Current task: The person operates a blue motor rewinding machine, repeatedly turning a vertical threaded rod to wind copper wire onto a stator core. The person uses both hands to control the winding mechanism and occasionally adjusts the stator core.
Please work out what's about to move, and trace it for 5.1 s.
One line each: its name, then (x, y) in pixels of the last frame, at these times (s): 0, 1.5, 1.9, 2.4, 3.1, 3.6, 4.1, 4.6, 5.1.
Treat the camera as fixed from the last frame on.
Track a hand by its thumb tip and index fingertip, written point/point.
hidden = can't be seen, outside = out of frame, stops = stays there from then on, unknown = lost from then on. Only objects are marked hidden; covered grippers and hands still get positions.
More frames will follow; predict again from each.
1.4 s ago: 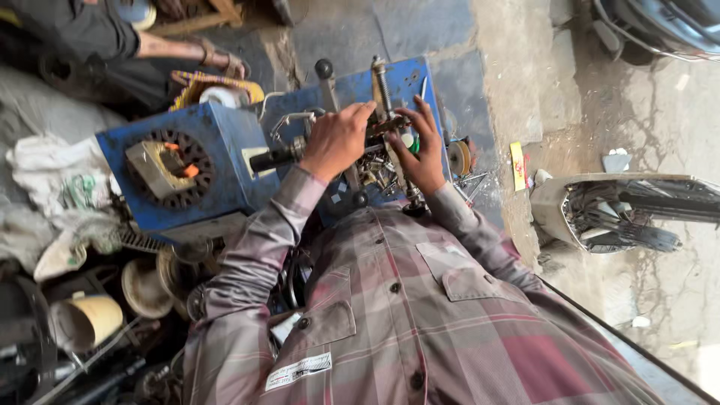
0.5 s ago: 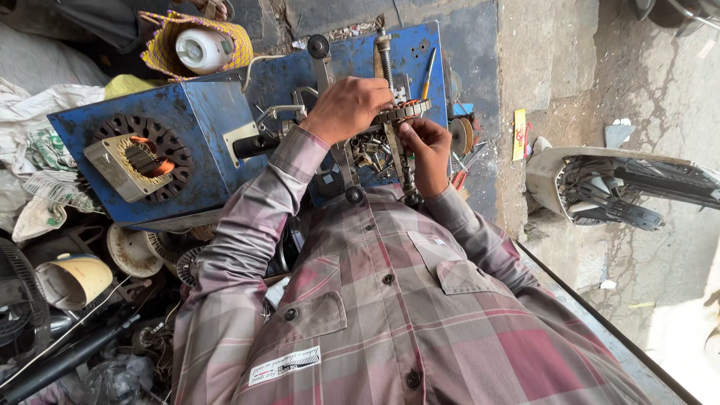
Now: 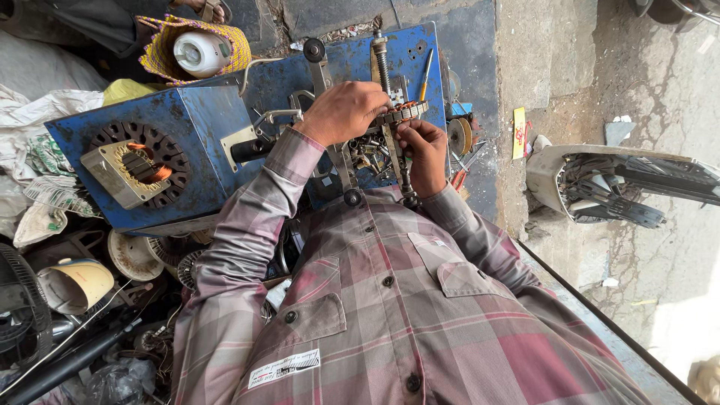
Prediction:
round stator core with copper windings: (403, 113) (408, 79) (394, 88) (384, 97) (377, 109) (370, 98) (383, 90) (379, 84) (379, 84)
threaded clamp rod with spring: (394, 121) (399, 109) (391, 109) (395, 118) (387, 121) (380, 118) (369, 124) stops
left hand: (383, 108)/(380, 107) (389, 48)/(391, 21) (389, 37)/(388, 21) (401, 47)/(398, 28) (401, 62)/(396, 44) (393, 56)/(388, 40) (97, 274)/(74, 276) (96, 195)/(86, 179) (274, 183)/(256, 168)
right hand: (402, 129)/(400, 132) (394, 86)/(404, 64) (402, 58)/(394, 64) (401, 90)/(391, 88) (390, 105)/(388, 108) (383, 93)/(384, 98) (403, 16)/(390, 28) (387, 21)/(381, 37) (364, 35)/(364, 45)

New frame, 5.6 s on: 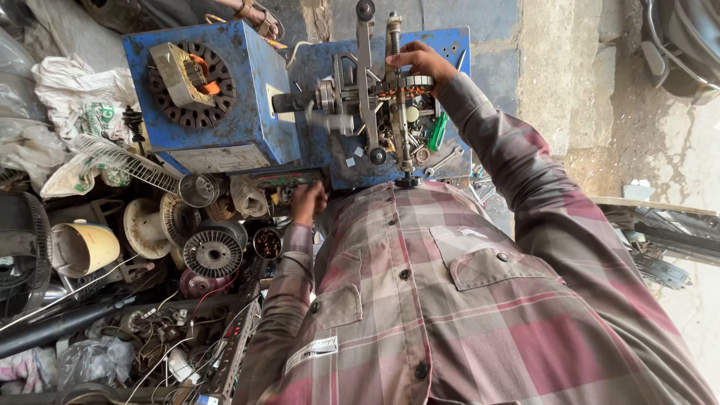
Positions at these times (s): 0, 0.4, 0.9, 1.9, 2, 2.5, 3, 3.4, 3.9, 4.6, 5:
left hand: (317, 173)/(326, 182) (326, 166)/(326, 167) (287, 178)/(284, 181) (149, 135)/(163, 121) (148, 134)/(157, 121) (147, 133)/(150, 124) stops

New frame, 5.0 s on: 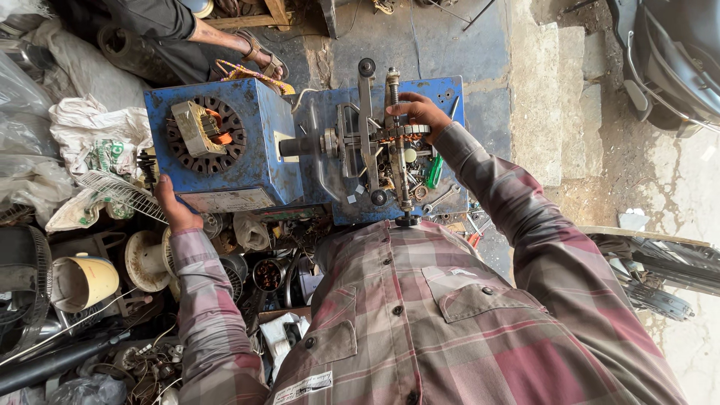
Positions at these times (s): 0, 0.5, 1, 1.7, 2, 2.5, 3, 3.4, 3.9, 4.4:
left hand: (160, 173)/(158, 167) (158, 173)/(163, 163) (164, 175)/(166, 165) (172, 176)/(184, 178) (175, 175)/(184, 188) (175, 174)/(183, 186) (173, 173)/(179, 170) (171, 173)/(180, 181) (169, 170)/(177, 182) (171, 167)/(176, 166)

